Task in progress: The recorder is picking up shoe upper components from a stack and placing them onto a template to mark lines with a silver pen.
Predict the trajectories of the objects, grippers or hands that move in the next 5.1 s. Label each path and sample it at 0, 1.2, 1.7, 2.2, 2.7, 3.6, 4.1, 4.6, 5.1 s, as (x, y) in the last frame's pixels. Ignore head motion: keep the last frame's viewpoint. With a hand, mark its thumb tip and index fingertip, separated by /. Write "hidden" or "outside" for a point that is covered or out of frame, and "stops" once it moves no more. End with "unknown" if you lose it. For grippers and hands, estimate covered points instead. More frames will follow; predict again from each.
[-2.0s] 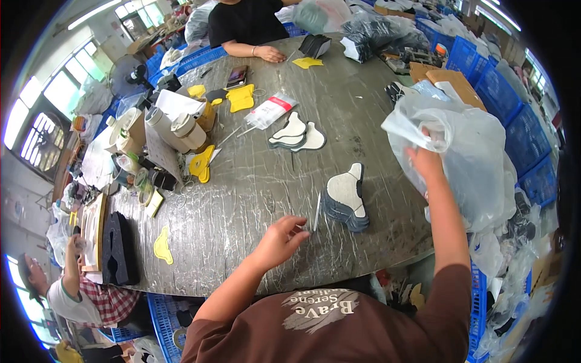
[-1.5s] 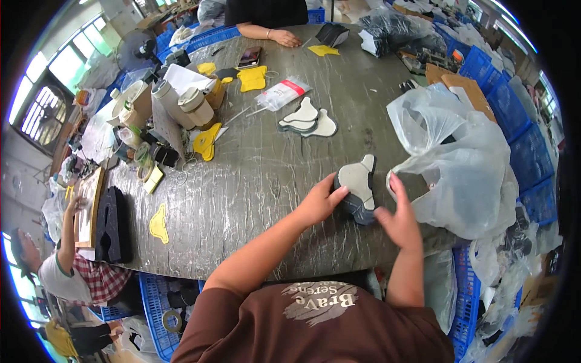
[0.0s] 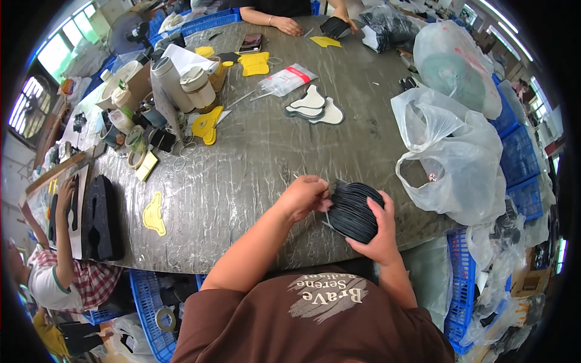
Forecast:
thick stack of black shoe components: (356, 211) (318, 163) (258, 196) (258, 197) (254, 182) (271, 134) (266, 132) (266, 140) (266, 140)
thin stack of black shoe components with white backing: (314, 106) (314, 106) (314, 106) (314, 106) (314, 106) (314, 112) (320, 101) (292, 175) (298, 214)
thin dark rubber band: (330, 192) (220, 185) stops
left hand: (326, 185)/(328, 190) (211, 186)/(205, 174) (251, 223)/(240, 216) (248, 234)/(240, 230) (237, 209)/(228, 196) (282, 168)/(268, 133) (281, 156)/(255, 122) (268, 202)/(258, 168) (286, 220)/(275, 195)
right hand: (349, 238)/(368, 199) (329, 163)/(332, 138) (265, 229)/(262, 172) (268, 235)/(265, 174) (265, 212)/(255, 164) (311, 115)/(338, 107) (330, 108)/(332, 90) (299, 199)/(300, 199) (311, 224)/(315, 206)

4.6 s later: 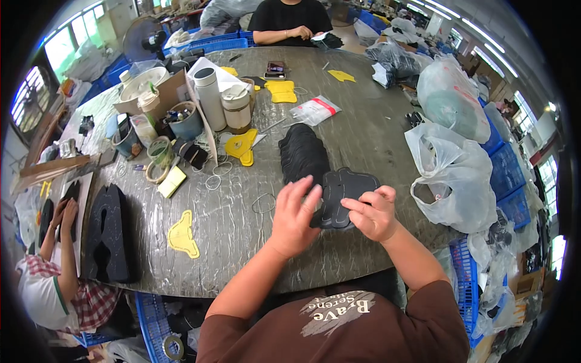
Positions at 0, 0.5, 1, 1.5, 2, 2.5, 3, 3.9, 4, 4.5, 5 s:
thin stack of black shoe components with white backing: (345, 196) (335, 233) (335, 246) (319, 250) (229, 175) stops
silver marking pen: (345, 213) (345, 213) (345, 213) (345, 213) (337, 209) (320, 169) (336, 220) (339, 254) stops
yellow slotted template: (182, 235) (182, 235) (182, 235) (182, 235) (182, 235) (182, 235) (181, 227) (321, 247) stops
single black shoe component: hidden hidden hidden hidden hidden (302, 182) (310, 210) (317, 263) hidden hidden hidden
left hand: (316, 222)/(320, 189) (322, 239)/(313, 217) (325, 255)/(330, 237) (289, 253)/(286, 219) (226, 179)/(218, 164) (253, 213)/(247, 209) (184, 234)/(165, 233) (301, 267)/(292, 250) (304, 270)/(297, 255) (304, 273)/(303, 263) (315, 278)/(318, 260)
right hand: (350, 216)/(353, 216) (345, 242)/(348, 225) (334, 257)/(338, 240) (316, 241)/(304, 240) (337, 221)/(339, 212) (312, 177)/(316, 153) (331, 234)/(333, 217) (332, 266)/(334, 247) stops

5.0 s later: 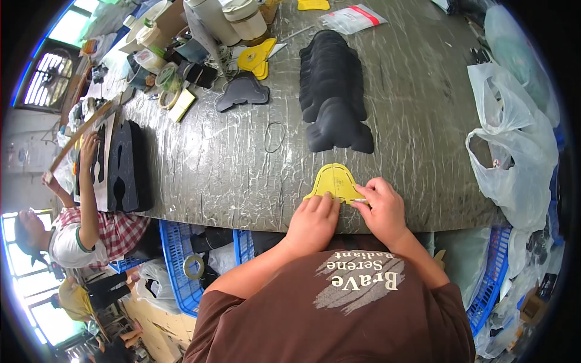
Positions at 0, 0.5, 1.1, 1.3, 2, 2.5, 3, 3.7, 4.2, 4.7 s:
silver marking pen: (361, 201) (361, 201) (355, 175) (344, 166) (333, 180) (329, 179) (337, 164) (352, 159) (370, 174) (390, 194)
left hand: (330, 219)/(337, 198) (339, 220)/(342, 197) (349, 230)/(341, 196) stops
right hand: (355, 206)/(357, 189) (358, 206)/(361, 188) (346, 174)/(345, 184) (340, 176)/(335, 168) (328, 183)/(326, 185) (327, 186)/(328, 182) (333, 170)/(336, 167) (345, 161)/(348, 161) (362, 176)/(364, 175) (381, 192)/(384, 192)

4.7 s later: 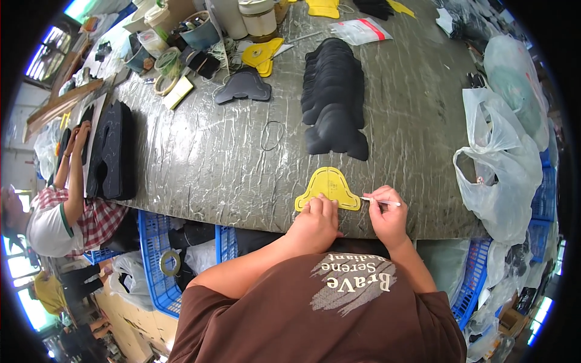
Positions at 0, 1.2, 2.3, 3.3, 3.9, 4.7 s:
silver marking pen: (380, 201) (374, 211) (338, 200) (355, 200) (374, 207) (362, 148)
left hand: (335, 235)/(331, 202) (324, 200)/(323, 188) (320, 193)/(320, 185) (321, 194)/(319, 187) (319, 197)/(318, 185) (273, 145)/(265, 141)
right hand: (370, 199)/(374, 199) (365, 212)/(369, 211) (327, 205)/(331, 203) (343, 202)/(347, 201) (364, 206)/(368, 206) (352, 163)/(363, 146)

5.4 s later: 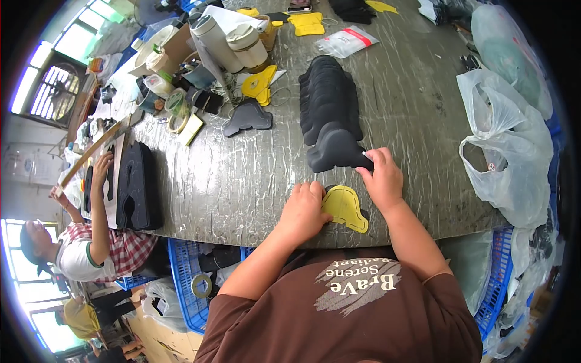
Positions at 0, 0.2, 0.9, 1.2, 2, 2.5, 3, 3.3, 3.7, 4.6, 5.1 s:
silver marking pen: (368, 155) (367, 163) (358, 197) (358, 205) (358, 207) (339, 196) (332, 192) (336, 179) (347, 171) (370, 189) (379, 203)
yellow slotted template: (342, 208) (339, 203) (335, 196) (335, 199) (333, 200) (330, 199) (330, 199) (333, 199) (335, 199) stops
single black shoe component: (327, 191) (333, 218) (251, 154) stops
single black shoe component: (339, 151) (336, 151) (332, 214) hidden hidden hidden hidden hidden hidden hidden hidden
left hand: (328, 218)/(319, 191) (325, 212)/(317, 191) (319, 202)/(312, 191) (322, 225)/(317, 206) (336, 231)/(338, 211) (355, 245)/(342, 213) stops
right hand: (359, 170)/(369, 157) (358, 171)/(367, 158) (349, 218)/(357, 194) (351, 220)/(356, 201) (354, 217)/(357, 203) (331, 199)/(333, 199) (325, 196)/(329, 193) (328, 182)/(333, 181) (338, 174)/(343, 173) (360, 188)/(361, 188) (369, 201)/(372, 202)

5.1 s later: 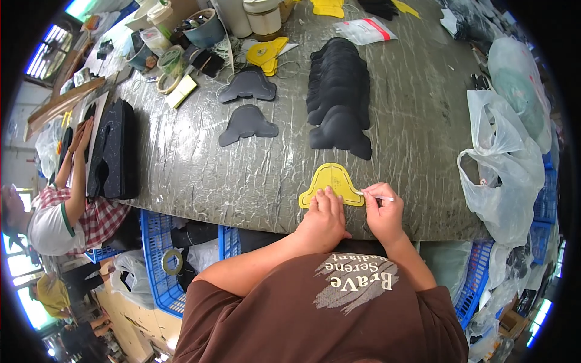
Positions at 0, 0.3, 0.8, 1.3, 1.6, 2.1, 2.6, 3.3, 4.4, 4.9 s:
silver marking pen: (376, 196) (381, 207) (369, 204) (333, 208) (322, 206) (343, 196) (355, 192) (371, 199) (345, 188) (342, 194)
yellow slotted template: (331, 184) (331, 184) (332, 185) (335, 186) (338, 185) (334, 186) (333, 187) (335, 188) (305, 180) (322, 189)
single black shoe component: (340, 133) (340, 133) (340, 133) (340, 133) (340, 133) (340, 133) (340, 133) (340, 133) (326, 194) (321, 207)
left hand: (344, 235)/(335, 198) (344, 235)/(335, 198) (341, 227)/(332, 200) (323, 190)/(326, 181) (324, 190)/(327, 180) (323, 190)/(327, 183) (325, 190)/(327, 181) (325, 190)/(326, 182) (295, 162)/(292, 151) (306, 203)/(311, 180)
right hand: (366, 193)/(369, 194) (370, 203)/(374, 205) (361, 203)/(366, 204) (326, 210)/(329, 204) (314, 208)/(315, 204) (333, 197)/(338, 196) (344, 193)/(349, 193) (361, 197)/(366, 198) (338, 211)/(346, 187) (338, 209)/(343, 192)

